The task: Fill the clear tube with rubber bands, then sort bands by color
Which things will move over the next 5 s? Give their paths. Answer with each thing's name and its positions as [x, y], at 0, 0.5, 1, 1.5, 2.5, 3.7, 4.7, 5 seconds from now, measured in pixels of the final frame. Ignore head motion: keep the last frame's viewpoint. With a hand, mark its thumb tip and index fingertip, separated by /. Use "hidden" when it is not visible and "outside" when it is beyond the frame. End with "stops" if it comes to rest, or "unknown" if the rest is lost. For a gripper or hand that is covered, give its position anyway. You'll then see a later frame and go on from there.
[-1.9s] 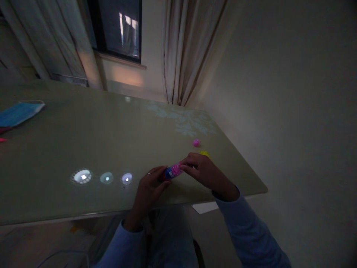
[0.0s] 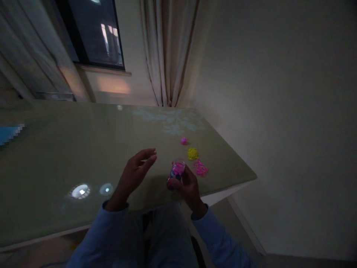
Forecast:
clear tube with blue label: [176, 174] [188, 180] [185, 180] [186, 180] [185, 179] stops
left hand: [156, 157]/[156, 152] [187, 166]/[193, 163] [189, 164]/[196, 163] [195, 160]/[197, 163] [196, 161]/[196, 163] [197, 171]/[195, 170] [198, 166]/[198, 167] [198, 166]/[198, 167]
right hand: [171, 179]/[173, 172] [182, 188]/[181, 178] [181, 190]/[179, 177] [180, 191]/[179, 177] [179, 189]/[179, 176] [180, 188]/[179, 176] [179, 187]/[179, 174] [178, 187]/[179, 173]

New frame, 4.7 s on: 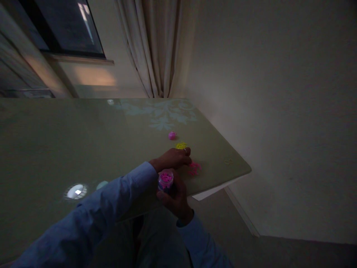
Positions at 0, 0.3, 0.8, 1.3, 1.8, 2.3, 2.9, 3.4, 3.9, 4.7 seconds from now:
clear tube with blue label: [166, 182] [165, 182] [165, 181] [164, 182] [157, 177] [147, 177] [147, 178] [149, 177] stops
pinch of pink rubber bands: hidden hidden [187, 162] [179, 157] [143, 168] [133, 170] [140, 172] hidden hidden hidden
left hand: [187, 164]/[187, 164] [187, 164]/[187, 165] [186, 162]/[186, 164] [181, 152]/[177, 157] [141, 165]/[142, 170] [133, 166]/[137, 173] [139, 170]/[142, 174] [142, 168]/[145, 172] [143, 184]/[147, 176] [147, 186]/[152, 177]
right hand: [157, 195]/[159, 178] [156, 195]/[159, 177] [157, 195]/[159, 177] [156, 193]/[159, 179] [151, 186]/[154, 176] [140, 184]/[143, 174] [139, 184]/[143, 174] [141, 184]/[147, 175] stops

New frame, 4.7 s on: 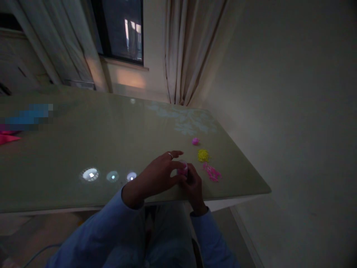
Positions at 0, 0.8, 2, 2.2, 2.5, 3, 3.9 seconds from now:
clear tube with blue label: [184, 172] [178, 170] [174, 168] stops
left hand: [182, 177]/[186, 170] [175, 183]/[175, 165] [174, 181]/[171, 169] stops
right hand: [179, 176]/[179, 170] [174, 176]/[175, 169] [209, 166]/[207, 166] [209, 165]/[206, 166] [208, 164]/[207, 166] [210, 164]/[210, 166] [213, 169]/[212, 169]

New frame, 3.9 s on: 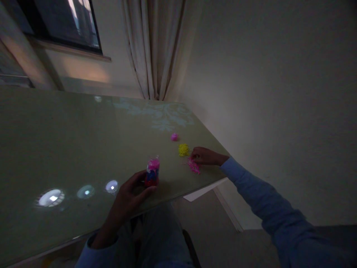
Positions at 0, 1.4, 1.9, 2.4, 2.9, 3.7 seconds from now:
clear tube with blue label: [152, 172] [154, 174] [143, 168] [144, 169] stops
pinch of pink rubber bands: [191, 159] [188, 154] [152, 158] [150, 162] hidden hidden
left hand: [154, 186]/[149, 173] [152, 185]/[150, 171] [138, 180]/[134, 167] [139, 180]/[135, 167] [143, 181]/[139, 168] [147, 181]/[142, 168]
right hand: [194, 161]/[193, 161] [189, 154]/[190, 156] [155, 157]/[156, 159] [151, 161]/[151, 162] [163, 161]/[150, 167] [170, 157]/[149, 163]

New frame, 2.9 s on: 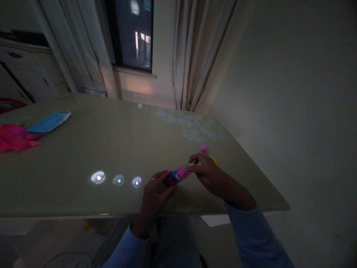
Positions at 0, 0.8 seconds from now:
right hand: [195, 170]/[182, 173] [203, 168]/[184, 169]

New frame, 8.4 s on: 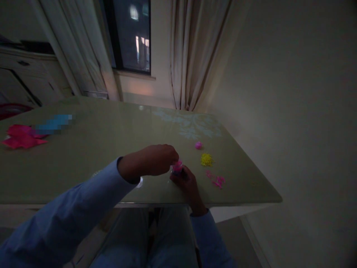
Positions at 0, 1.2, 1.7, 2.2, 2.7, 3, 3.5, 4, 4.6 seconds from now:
clear tube with blue label: [178, 170] [156, 169] [155, 173] stops
left hand: [170, 163]/[170, 169] [160, 168]/[158, 158] [159, 174]/[156, 163] [158, 173]/[154, 163] [158, 171]/[154, 164] [158, 172]/[154, 163] [158, 172]/[154, 163] [158, 173]/[154, 164] [159, 175]/[155, 165]
right hand: [171, 176]/[174, 168] [177, 180]/[178, 169] [222, 179]/[224, 173] [219, 185]/[222, 182] [219, 180]/[218, 181] [219, 183]/[221, 181] [215, 184]/[216, 182] [218, 179]/[217, 182] [222, 175]/[219, 178]

